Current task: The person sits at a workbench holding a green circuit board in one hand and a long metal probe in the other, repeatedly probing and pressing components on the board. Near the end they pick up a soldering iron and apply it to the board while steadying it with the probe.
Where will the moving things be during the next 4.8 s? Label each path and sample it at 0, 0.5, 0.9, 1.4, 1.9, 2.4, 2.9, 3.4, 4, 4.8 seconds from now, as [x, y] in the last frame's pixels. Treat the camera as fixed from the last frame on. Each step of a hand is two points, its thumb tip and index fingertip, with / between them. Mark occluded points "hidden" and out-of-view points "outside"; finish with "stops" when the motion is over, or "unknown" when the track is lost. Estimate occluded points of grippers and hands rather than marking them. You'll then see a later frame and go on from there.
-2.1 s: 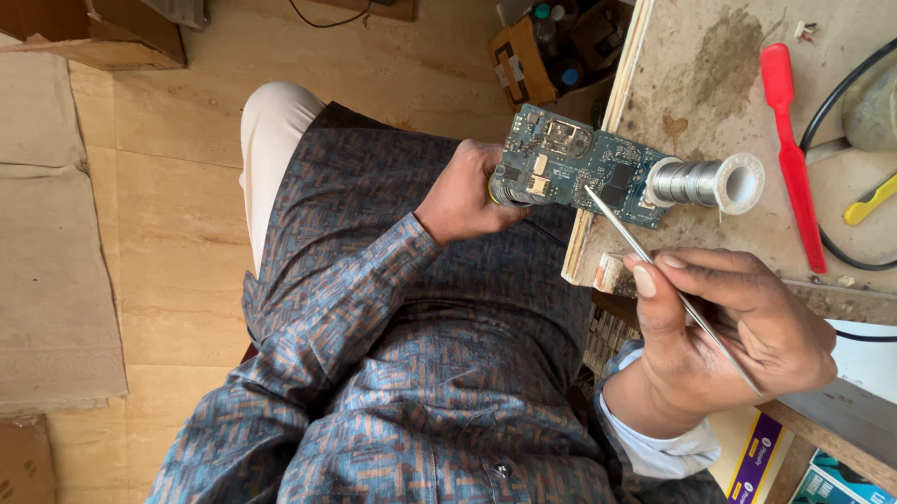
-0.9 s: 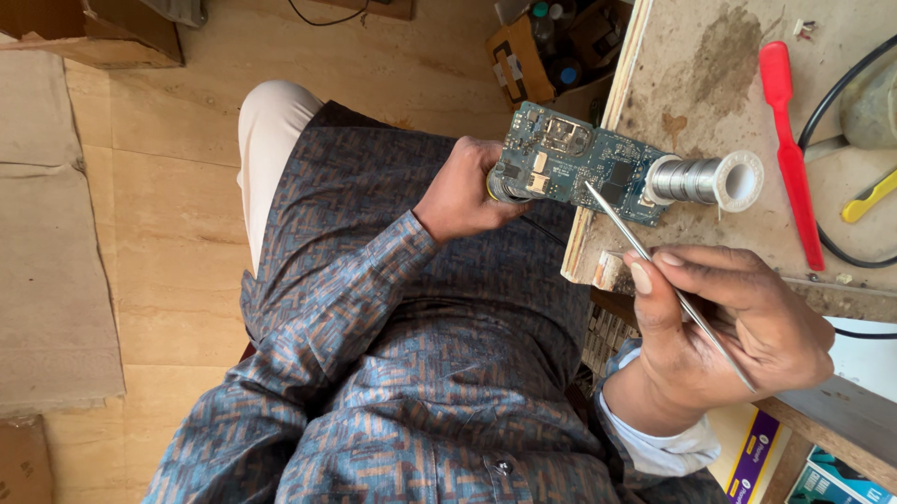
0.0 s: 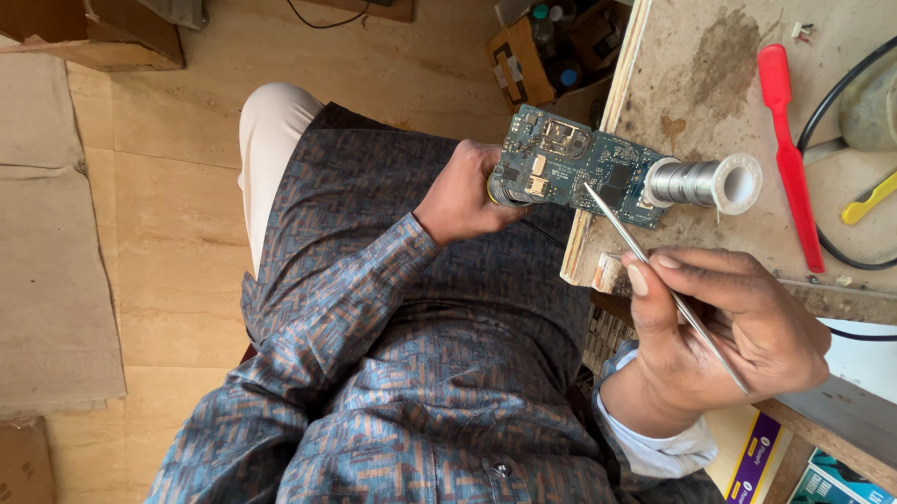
long metal tweezers probe: [667, 288] [671, 289] [690, 294] [674, 292] [658, 288] [632, 276] [614, 266] [612, 265] [610, 263] [601, 253]
right hand: [637, 259]/[674, 262] [641, 259]/[678, 262] [663, 268]/[704, 262] [639, 264]/[680, 262] [627, 262]/[661, 260] [605, 251]/[636, 254] [589, 245]/[620, 243] [588, 241]/[617, 244] [588, 239]/[617, 240] [579, 230]/[604, 233]

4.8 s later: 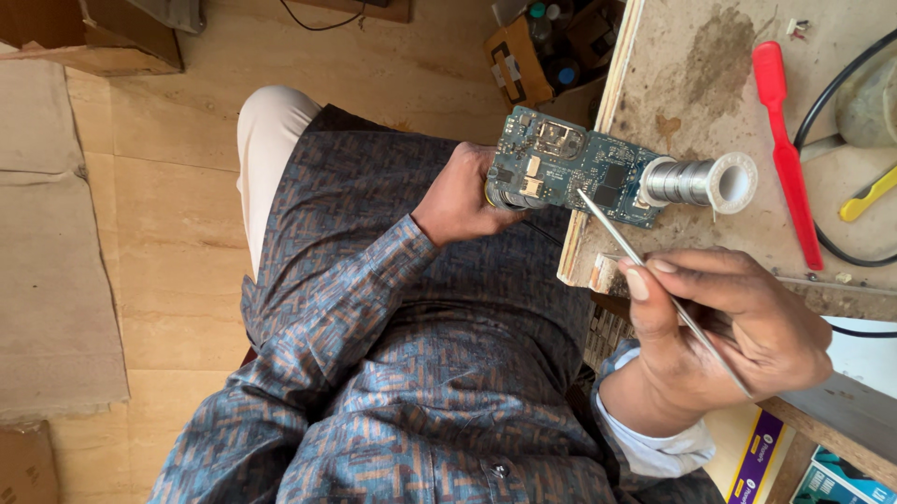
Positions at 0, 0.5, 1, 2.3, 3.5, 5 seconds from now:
long metal tweezers probe: [664, 294] [641, 274] [638, 274] [627, 278] [660, 340] [697, 358]
green circuit board: [575, 167] [575, 167] [575, 167] [575, 167] [575, 167] [637, 138]
hot air gun with yellow ring: [498, 195] [497, 192] [495, 189] [492, 189] [514, 176] [511, 170]
left hand: [523, 210]/[524, 185] [520, 206]/[520, 185] [521, 203]/[521, 184] [515, 204]/[519, 181] [548, 193]/[550, 165] [559, 193]/[554, 163]
right hand: [633, 261]/[665, 264] [612, 250]/[646, 247] [612, 246]/[645, 247] [600, 272]/[636, 253] [631, 316]/[669, 319] [664, 326]/[707, 339]

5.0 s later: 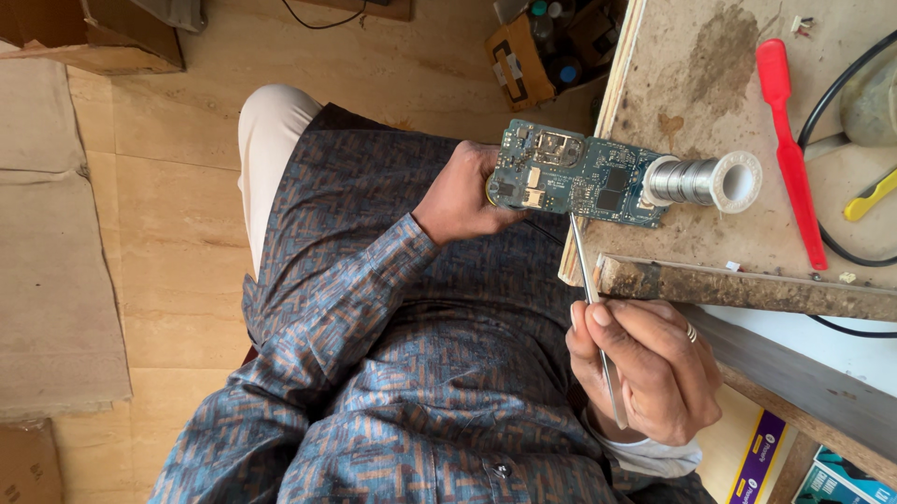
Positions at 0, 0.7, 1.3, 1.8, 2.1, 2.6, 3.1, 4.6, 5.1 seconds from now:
long metal tweezers probe: [598, 321] [621, 343] [669, 322] [656, 314] [653, 310] [659, 313] [660, 314] [657, 304] [654, 307]
right hand: [582, 302]/[602, 308] [593, 344]/[624, 331] [645, 314]/[688, 302] [636, 297]/[670, 291] [635, 293]/[665, 283] [643, 296]/[671, 284] [644, 297]/[675, 286] [630, 282]/[667, 270] [629, 286]/[664, 273]

